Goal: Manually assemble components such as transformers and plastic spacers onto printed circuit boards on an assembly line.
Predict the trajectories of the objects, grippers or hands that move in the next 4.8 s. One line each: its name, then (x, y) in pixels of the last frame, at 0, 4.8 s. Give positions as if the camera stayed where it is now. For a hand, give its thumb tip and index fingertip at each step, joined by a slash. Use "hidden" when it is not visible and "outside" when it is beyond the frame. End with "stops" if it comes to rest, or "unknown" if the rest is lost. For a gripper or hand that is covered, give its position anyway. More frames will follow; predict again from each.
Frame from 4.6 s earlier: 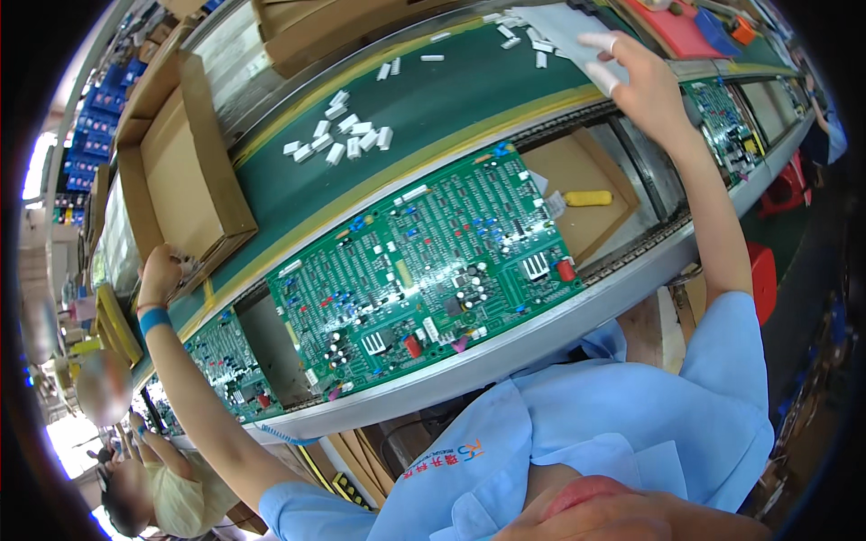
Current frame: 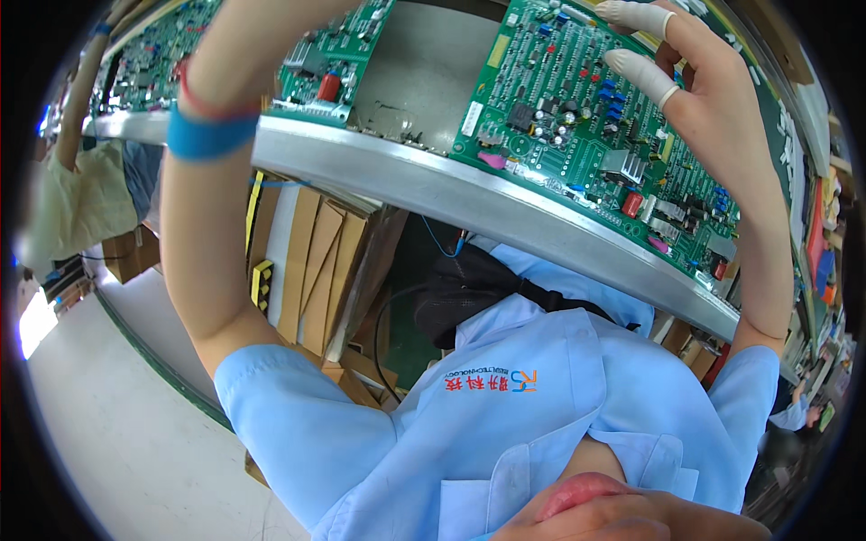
left hand: outside (255, 274)/(239, 268)
right hand: (619, 64)/(610, 23) (830, 178)/(812, 140)

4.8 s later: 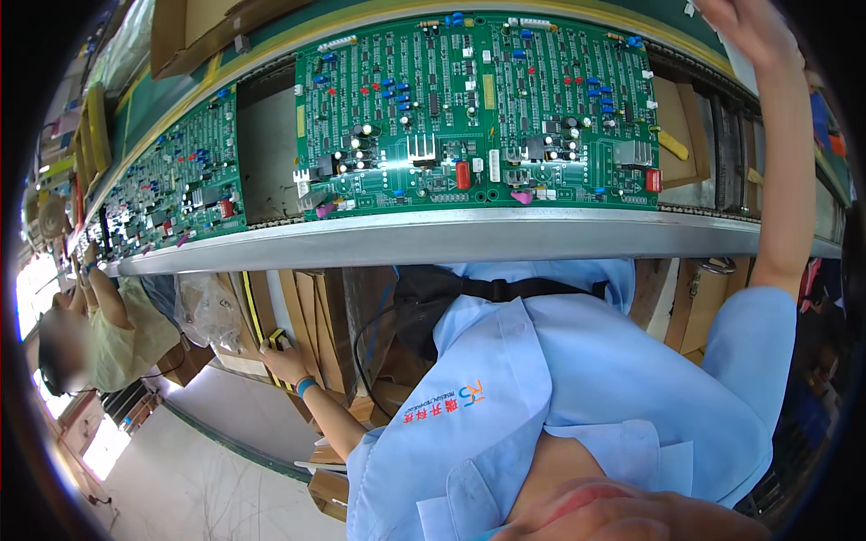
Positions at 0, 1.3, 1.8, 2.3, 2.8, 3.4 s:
left hand: (279, 339)/(266, 338) outside outside (555, 175)/(564, 164) (517, 176)/(539, 161) (570, 19)/outside
right hand: outside (558, 187)/(562, 158) (561, 183)/(566, 152) (638, 95)/(625, 50) (658, 91)/(635, 51) (678, 103)/(652, 54)

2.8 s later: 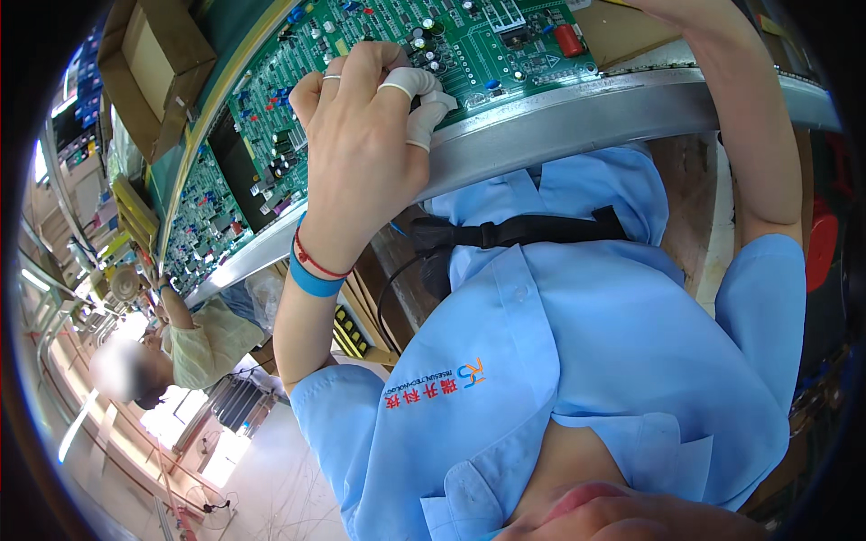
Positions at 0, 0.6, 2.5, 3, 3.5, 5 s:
left hand: (408, 117)/(419, 92) outside (300, 191)/(288, 187) (306, 184)/(297, 177) (265, 209)/(242, 199) (277, 225)/(254, 216)

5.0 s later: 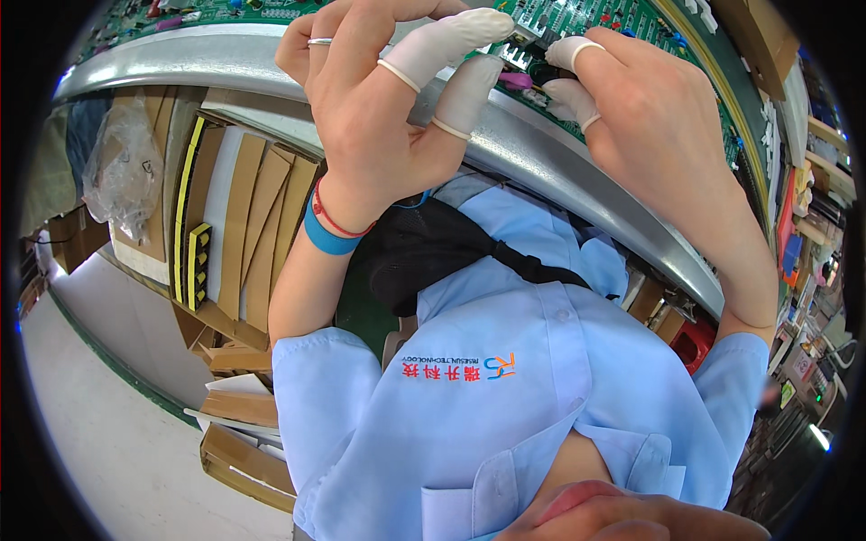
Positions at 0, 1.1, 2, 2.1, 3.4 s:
small silver heat sink: hidden (641, 360) (680, 331) (687, 335) hidden
black cylindrical capacitor: (544, 70) hidden hidden hidden (450, 51)
left hand: (475, 70)/(479, 21) outside outside outside (307, 59)/(288, 14)
right hand: (563, 89)/(564, 65) (642, 359)/(646, 357) (678, 334)/(685, 330) (685, 336)/(693, 331) (691, 221)/(692, 197)

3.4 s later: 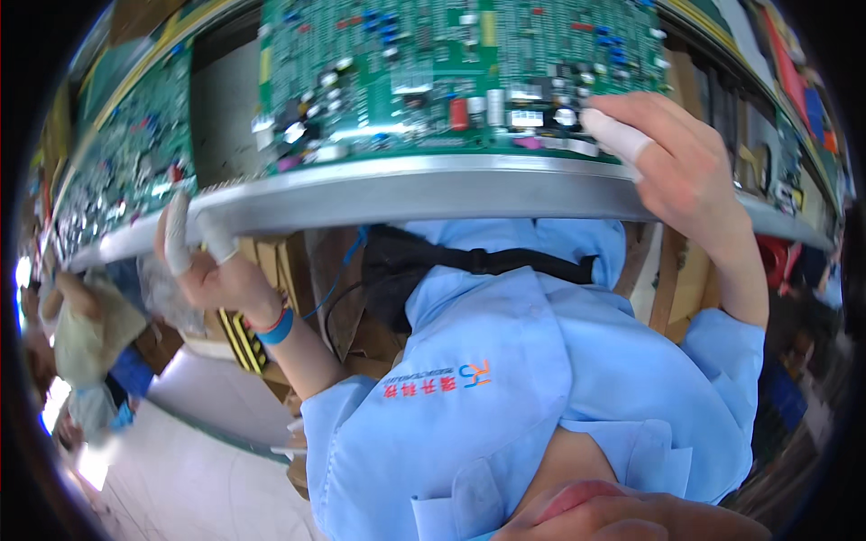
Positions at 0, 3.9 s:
left hand: (205, 211)/(178, 198) (624, 130)/(695, 80)

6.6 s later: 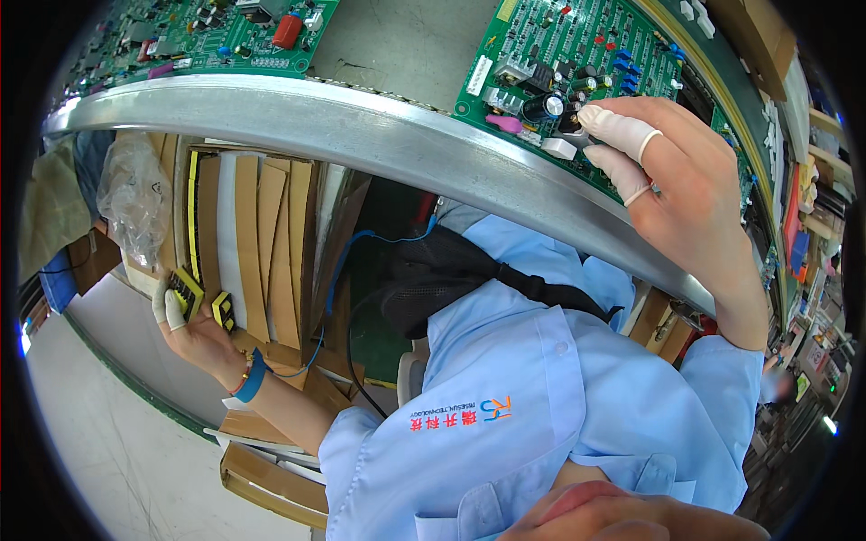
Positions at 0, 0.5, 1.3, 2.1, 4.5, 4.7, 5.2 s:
green circuit board: (575, 74) (575, 74) (575, 74) (575, 74) (575, 74) (520, 67) (578, 89)
yellow and black transformer: (183, 293) (245, 227) (273, 210) (287, 166) (637, 143) stops
small silver heat sink: (579, 138) (574, 142) (572, 136) hidden (562, 114) stops
left hand: (168, 298)/(164, 279) (241, 251)/(213, 199) (283, 234)/(247, 185) (323, 223)/(238, 114) (675, 87)/outside outside (610, 22)/outside
right hand: (603, 151)/(591, 119) (604, 151)/(586, 119) (610, 140)/(591, 108) (600, 149)/(572, 113) unknown

